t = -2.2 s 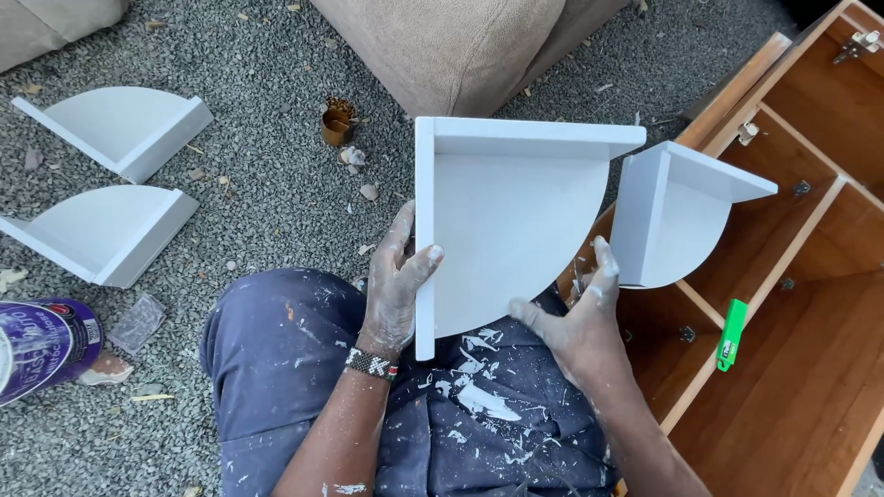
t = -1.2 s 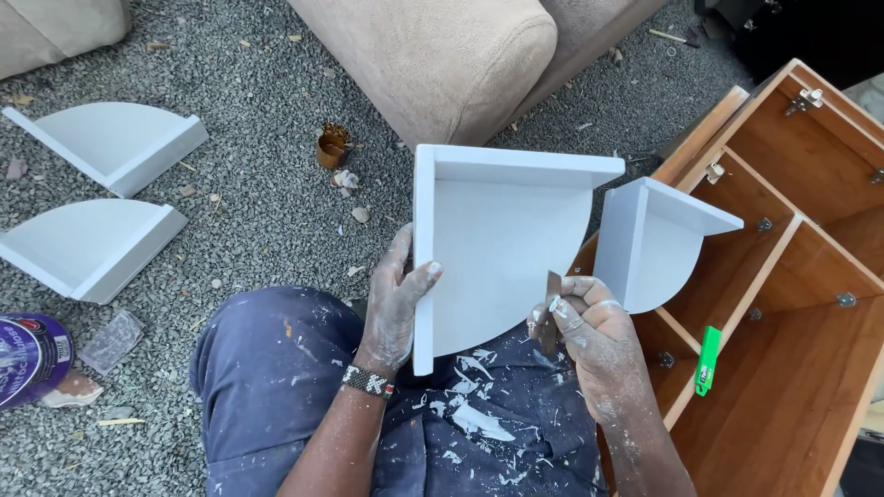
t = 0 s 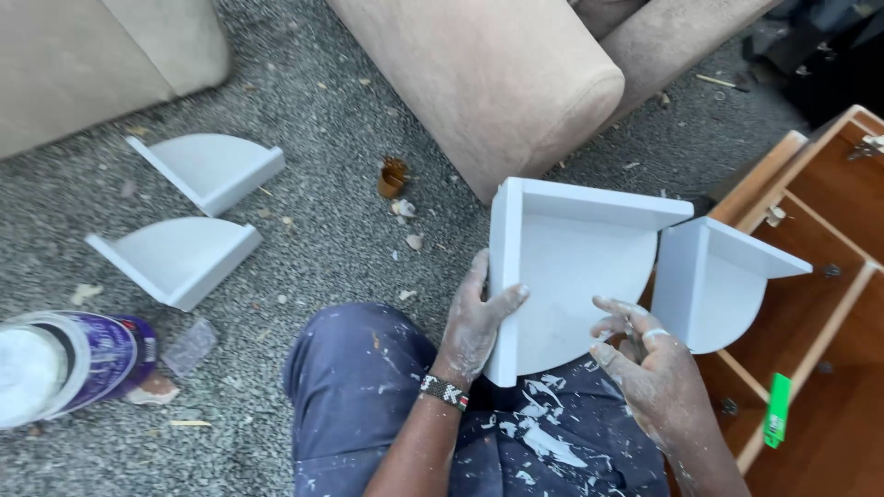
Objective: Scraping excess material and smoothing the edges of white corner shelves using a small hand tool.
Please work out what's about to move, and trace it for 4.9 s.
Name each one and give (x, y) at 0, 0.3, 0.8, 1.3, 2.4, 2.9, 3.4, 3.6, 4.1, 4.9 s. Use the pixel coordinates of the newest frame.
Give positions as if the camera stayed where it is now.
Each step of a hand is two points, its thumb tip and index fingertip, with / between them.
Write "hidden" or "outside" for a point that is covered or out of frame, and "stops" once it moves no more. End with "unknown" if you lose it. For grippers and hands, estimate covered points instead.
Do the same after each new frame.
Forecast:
white corner shelf: (572, 268) (584, 265) (579, 264) (584, 267) (577, 263) (587, 275) (594, 283) (592, 284) (570, 288) (544, 310)
thin metal blade: (630, 338) (613, 335) hidden hidden (693, 291) (594, 326) (593, 285) (595, 210) (599, 348) (565, 324)
left hand: (526, 292)/(495, 249) (531, 302)/(497, 250) (518, 306)/(494, 241) (522, 315)/(497, 238) (531, 311)/(495, 245) (534, 309)/(499, 246) (540, 318)/(522, 259) (548, 323)/(514, 251) (515, 316)/(497, 255) (484, 313)/(464, 291)
right hand: (597, 355)/(599, 307) (623, 336)/(607, 318) (564, 367)/(556, 370) (576, 333)/(567, 361) (718, 271)/(707, 269) (603, 306)/(600, 314) (588, 261)/(578, 265) (602, 182)/(590, 184) (600, 321)/(581, 326) (564, 320)/(554, 323)

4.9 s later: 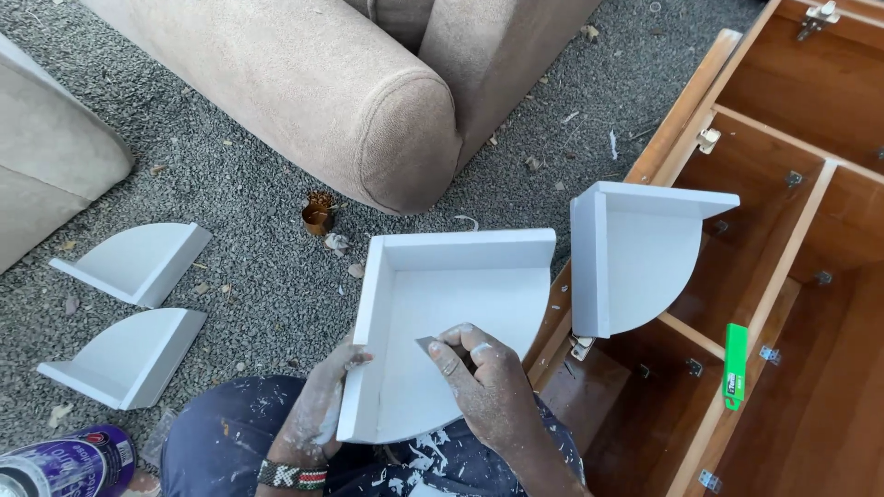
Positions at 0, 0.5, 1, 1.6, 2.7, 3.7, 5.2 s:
white corner shelf: (450, 326) (435, 326) (457, 319) (459, 313) (452, 310) (445, 269) (441, 298)
thin metal blade: (445, 351) (453, 339) (455, 341) (449, 345) (449, 379) (433, 403) (471, 384)
left hand: (364, 360)/(368, 326) (397, 375)/(373, 337) (386, 357)/(385, 313) (378, 372)/(384, 316) (375, 366)/(382, 316) (373, 367)/(372, 289) (384, 360)/(382, 294)
right hand: (438, 349)/(437, 352) (446, 336)/(443, 340) (451, 338)/(449, 342) (448, 348)/(447, 338) (456, 362)/(447, 354) (436, 400)/(443, 393) (482, 389)/(469, 365)

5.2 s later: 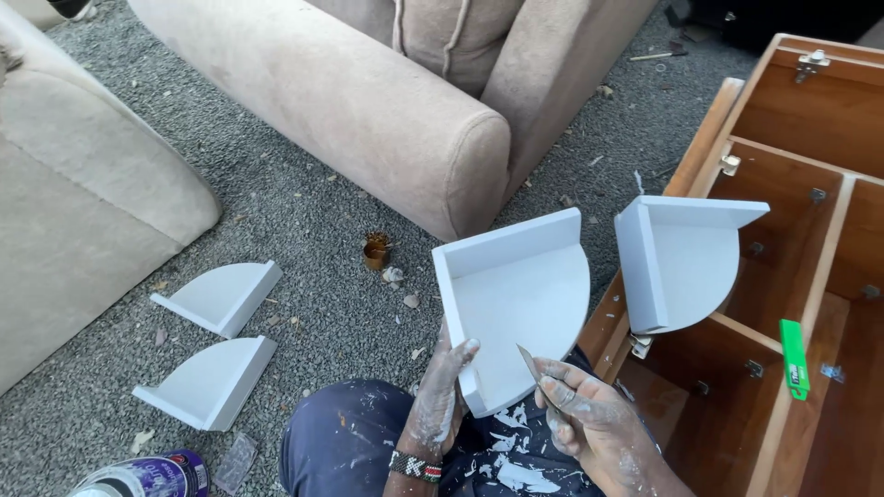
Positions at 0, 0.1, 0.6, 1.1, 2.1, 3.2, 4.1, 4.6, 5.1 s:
white corner shelf: (512, 301) (509, 298) (513, 293) (513, 294) (515, 280) (520, 277) (521, 277) (515, 273) (518, 283)
thin metal blade: (541, 382) (541, 379) (537, 380) (537, 382) (527, 393) (504, 394) (493, 402) (503, 398) (548, 365)
right hand: (554, 383)/(536, 367) (554, 381)/(536, 365) (553, 382)/(535, 364) (551, 383)/(534, 363) (532, 410)/(533, 379) (509, 421)/(515, 383) (499, 429)/(499, 390) (505, 428)/(508, 392) (551, 386)/(559, 359)

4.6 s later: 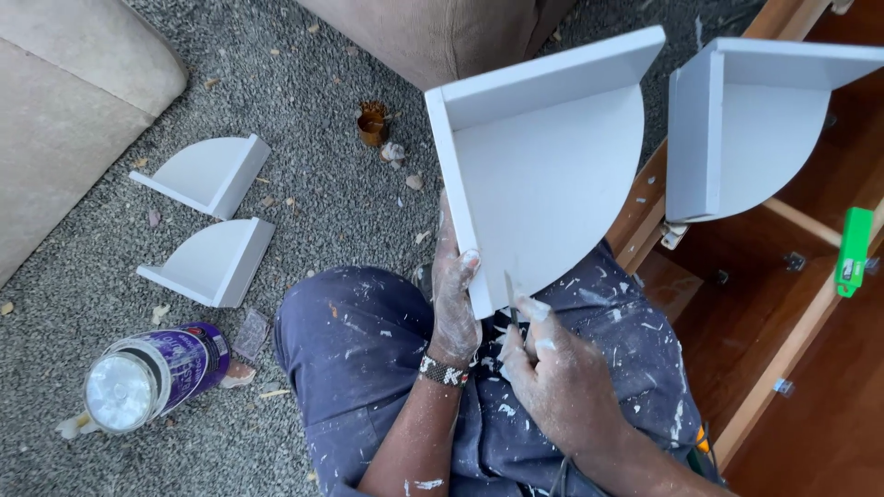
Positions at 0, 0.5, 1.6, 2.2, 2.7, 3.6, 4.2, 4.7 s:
white corner shelf: (540, 166) (542, 179) (566, 174) (567, 168) (569, 164) (550, 159) (543, 163) (547, 183)
thin metal blade: (514, 309) (568, 275) (577, 187) (554, 259) (506, 226) (514, 297) (521, 233) (511, 237)
left hand: (481, 263)/(451, 191) (479, 265)/(453, 195) (473, 259)/(462, 183) (477, 261)/(471, 179) (474, 254)/(468, 176) (462, 249)/(460, 173) (464, 238)/(462, 172) (473, 235)/(463, 174)
right hand: (514, 339)/(520, 303) (569, 298)/(582, 268) (581, 192)/(578, 182) (566, 259)/(567, 263) (511, 231)/(507, 220) (522, 311)/(505, 309) (530, 238)/(518, 222) (516, 239)/(518, 234)

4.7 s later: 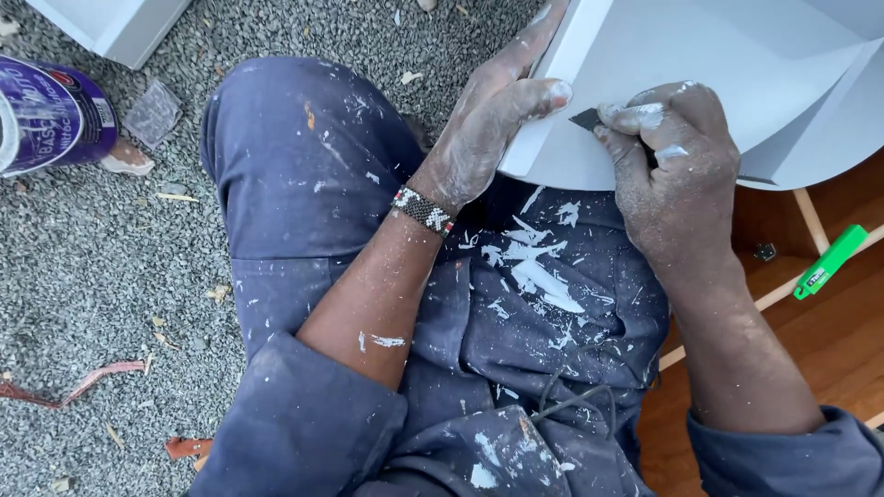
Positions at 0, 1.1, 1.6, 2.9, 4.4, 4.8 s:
white corner shelf: (691, 62) (699, 53) (718, 36) (711, 29) (721, 28) (718, 30)
thin metal blade: (597, 121) (560, 170) (609, 134) (554, 171) (567, 140) (551, 165)
left hand: (559, 99)/(565, 5) (568, 102)/outside (567, 108)/outside (562, 103)/(568, 1) stops
right hand: (601, 126)/(609, 120) (570, 164)/(576, 180) (606, 134)/(623, 140) (574, 177)/(564, 171) (578, 145)/(579, 142) (563, 170)/(567, 169)

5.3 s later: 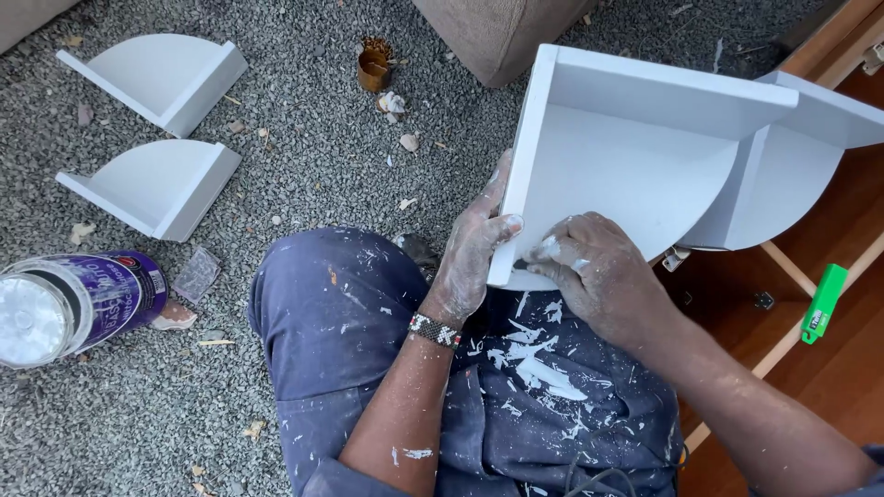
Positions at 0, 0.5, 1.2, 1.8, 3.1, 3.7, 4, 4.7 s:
white corner shelf: (622, 166) (628, 166) (628, 167) (624, 161) (621, 167) (609, 168) (601, 164) (597, 170)
thin metal blade: (530, 265) (528, 269) (572, 303) (555, 289) (541, 308) (516, 322) (550, 346) (528, 392)
left hand: (517, 225)/(511, 153) (519, 224)/(513, 153) (522, 227)/(515, 156) (521, 227)/(516, 157) (521, 220)/(516, 156) (529, 211)/(514, 155) stops
right hand: (535, 266)/(541, 263) (531, 271)/(539, 269) (574, 315)/(576, 309) (566, 293)/(555, 281) (551, 310)/(546, 315) (515, 298)/(519, 296) (550, 314)/(555, 254) (502, 346)/(513, 362)

